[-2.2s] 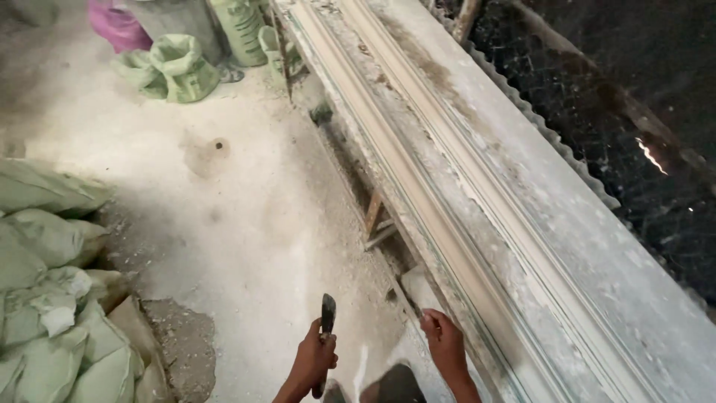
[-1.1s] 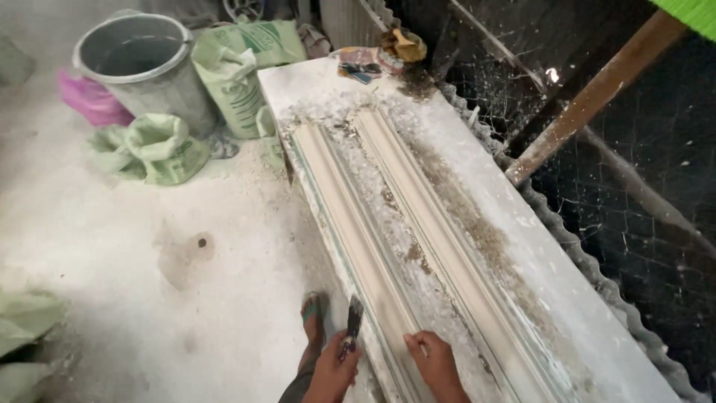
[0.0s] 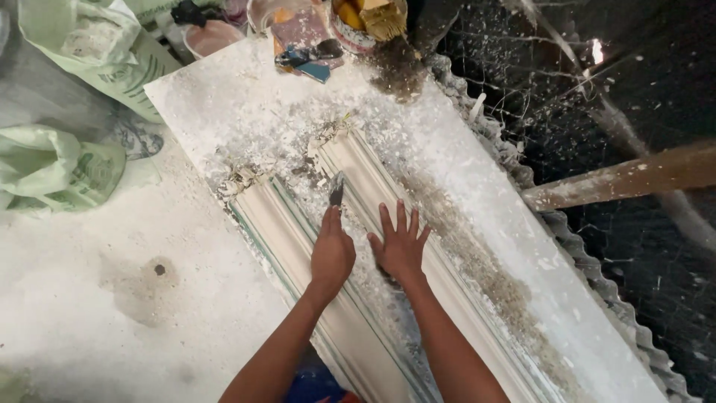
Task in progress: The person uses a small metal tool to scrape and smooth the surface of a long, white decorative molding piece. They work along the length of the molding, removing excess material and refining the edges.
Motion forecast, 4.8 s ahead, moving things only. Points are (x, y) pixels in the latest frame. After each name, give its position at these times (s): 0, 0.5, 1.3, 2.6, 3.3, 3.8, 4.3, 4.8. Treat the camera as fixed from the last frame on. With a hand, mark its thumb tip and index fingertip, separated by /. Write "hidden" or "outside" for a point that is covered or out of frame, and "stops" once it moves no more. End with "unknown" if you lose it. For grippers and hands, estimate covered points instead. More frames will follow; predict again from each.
small metal putty knife: (336, 199) (333, 189) (339, 195) (322, 241) (315, 188) (307, 179) (300, 148) (315, 171)
left hand: (340, 235)/(336, 209) (345, 222)/(336, 199) (347, 224)/(339, 202) (319, 268)/(313, 247) (291, 204)/(307, 190) (275, 179)/(294, 179) (273, 147)/(286, 154) (283, 162)/(296, 168)
right hand: (370, 235)/(382, 207) (372, 236)/(383, 207) (374, 236)/(386, 208) (370, 237)/(384, 208) (369, 235)/(393, 212) (360, 227)/(393, 212) stops

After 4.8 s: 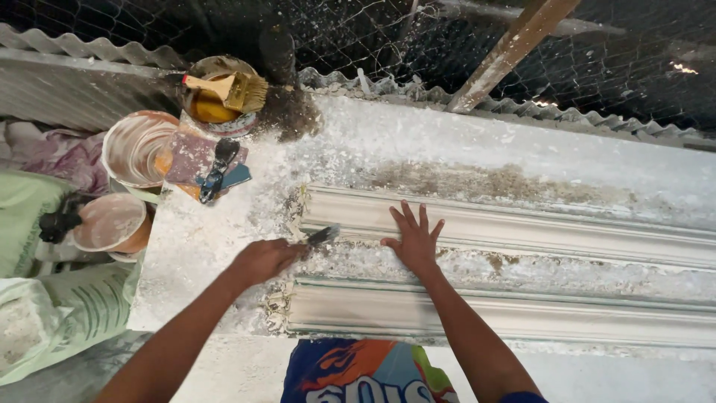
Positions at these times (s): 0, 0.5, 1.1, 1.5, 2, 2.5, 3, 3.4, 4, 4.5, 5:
small metal putty knife: (314, 240) (335, 242) (327, 243) (325, 243) (339, 245) (360, 244) (364, 251) (382, 247) (368, 247) (378, 247) (393, 251)
left hand: (289, 258)/(299, 251) (311, 264)/(322, 256) (307, 264)/(318, 254) (301, 264)/(312, 257) (316, 264)/(326, 256) (337, 261)/(347, 254) (347, 266)/(355, 261) (360, 264)/(369, 259) (345, 264)/(354, 258) (357, 268)/(366, 260) (374, 267)/(383, 260)
right hand: (381, 241)/(391, 208) (381, 240)/(393, 208) (381, 239)/(394, 208) (381, 239)/(393, 208) (382, 241)/(393, 209) (381, 239)/(393, 207) (415, 245)/(430, 215) (417, 244)/(435, 215) (419, 247)/(432, 217) (425, 249)/(435, 219) (436, 247)/(458, 217)

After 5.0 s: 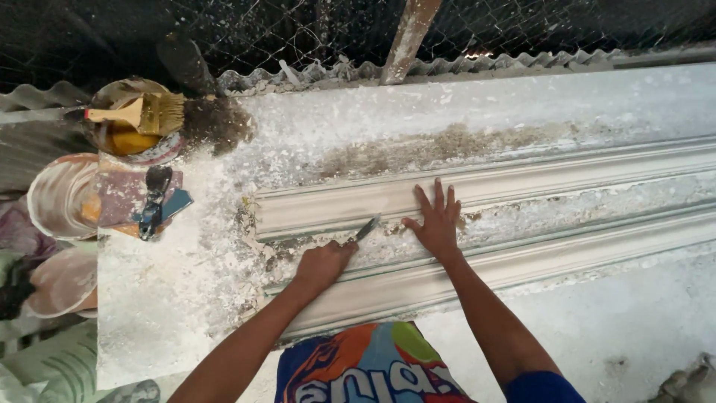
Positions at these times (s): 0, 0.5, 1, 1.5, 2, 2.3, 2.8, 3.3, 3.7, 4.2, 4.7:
small metal putty knife: (360, 235) (357, 233) (376, 227) (384, 220) (420, 217) (415, 213) (433, 216) (448, 213) (461, 211) (474, 215) (476, 217)
left hand: (345, 255)/(353, 246) (348, 253)/(352, 245) (368, 246)/(363, 246) (377, 240)/(375, 237) (408, 240)/(409, 235) (408, 238)/(406, 235) (421, 235)/(425, 228) (437, 232)/(440, 228) (450, 232)/(448, 225) (465, 239)/(463, 235) (472, 241)/(470, 231)
right hand: (401, 221)/(416, 186) (440, 208)/(443, 200) (460, 203)/(461, 200) (458, 203)/(467, 172) (457, 205)/(467, 173) (463, 204)/(480, 169) (465, 205)/(487, 170) (466, 206)/(487, 170) (468, 208)/(487, 172) (493, 207)/(510, 172) (495, 209)/(512, 173)

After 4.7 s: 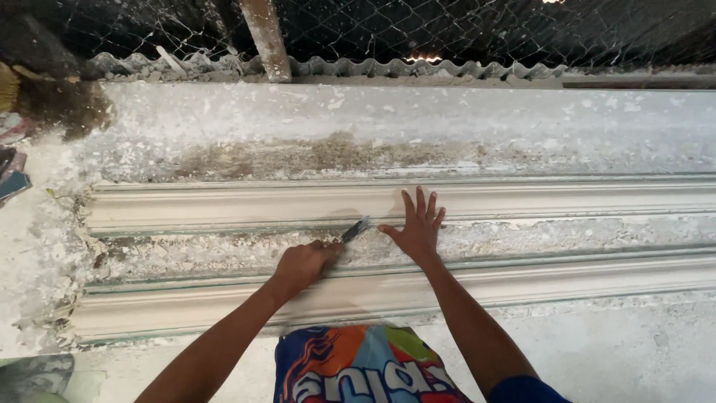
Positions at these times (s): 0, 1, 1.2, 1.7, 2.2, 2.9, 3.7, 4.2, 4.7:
small metal putty knife: (346, 237) (394, 234) (406, 233) (407, 234) (432, 231) (468, 222) (484, 217) (499, 214) (508, 211)
left hand: (332, 262)/(339, 251) (380, 255)/(385, 246) (392, 256)/(399, 247) (395, 258)/(401, 249) (422, 254)/(427, 243) (452, 242)/(461, 232) (469, 239)/(470, 234) (488, 239)/(492, 229) (501, 234)/(499, 226)
right hand: (377, 230)/(403, 192) (422, 224)/(451, 187) (432, 224)/(461, 186) (446, 224)/(471, 185) (464, 221)/(490, 183) (493, 214)/(502, 180) (510, 211)/(522, 175) (529, 205)/(538, 170) (549, 200)/(567, 164)

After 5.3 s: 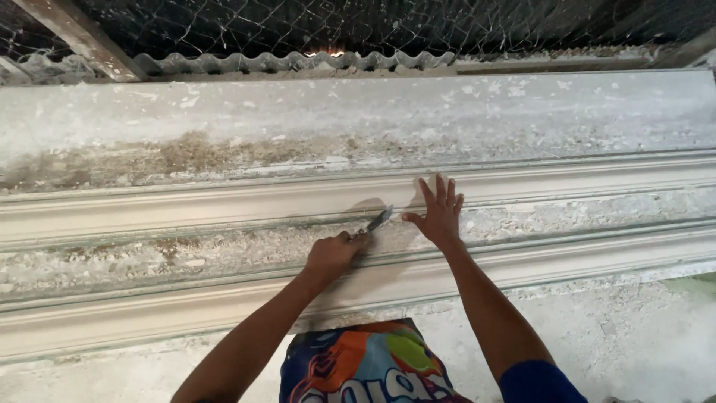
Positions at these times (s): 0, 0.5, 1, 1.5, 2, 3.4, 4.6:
small metal putty knife: (371, 226) (383, 227) (366, 232) (384, 227) (388, 233) (475, 220) (495, 219)
left hand: (354, 250)/(363, 240) (366, 249)/(378, 243) (348, 254)/(356, 248) (366, 248)/(375, 245) (371, 255)/(375, 250) (467, 239)/(468, 234) (482, 245)/(481, 241)
right hand: (401, 215)/(420, 178) (402, 217)/(422, 179) (411, 220)/(422, 184) (420, 218)/(431, 184) (424, 220)/(441, 182) (513, 208)/(533, 167) (520, 215)/(547, 177)

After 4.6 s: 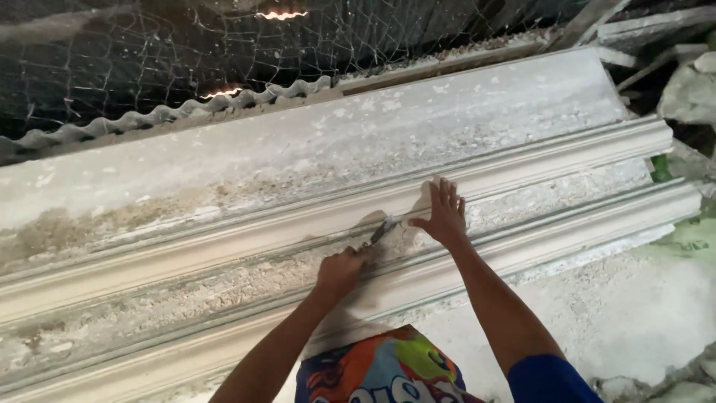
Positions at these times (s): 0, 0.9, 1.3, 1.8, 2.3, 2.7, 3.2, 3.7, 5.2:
small metal putty knife: (376, 236) (419, 231) (431, 229) (446, 222) (456, 224) (479, 218) (486, 218) (484, 225) (530, 216)
left hand: (363, 265)/(365, 260) (406, 250)/(409, 243) (420, 249)/(423, 241) (435, 246)/(441, 238) (448, 244)/(450, 236) (466, 240)/(471, 232) (472, 241)/(478, 230) (473, 245)/(476, 236) (520, 235)/(521, 228)
right hand: (408, 227)/(432, 184) (464, 214)/(473, 173) (465, 213)/(475, 173) (478, 210)/(487, 172) (488, 209)/(495, 171) (492, 210)/(497, 171) (506, 204)/(513, 169) (512, 209)/(512, 176) (562, 200)/(565, 168)

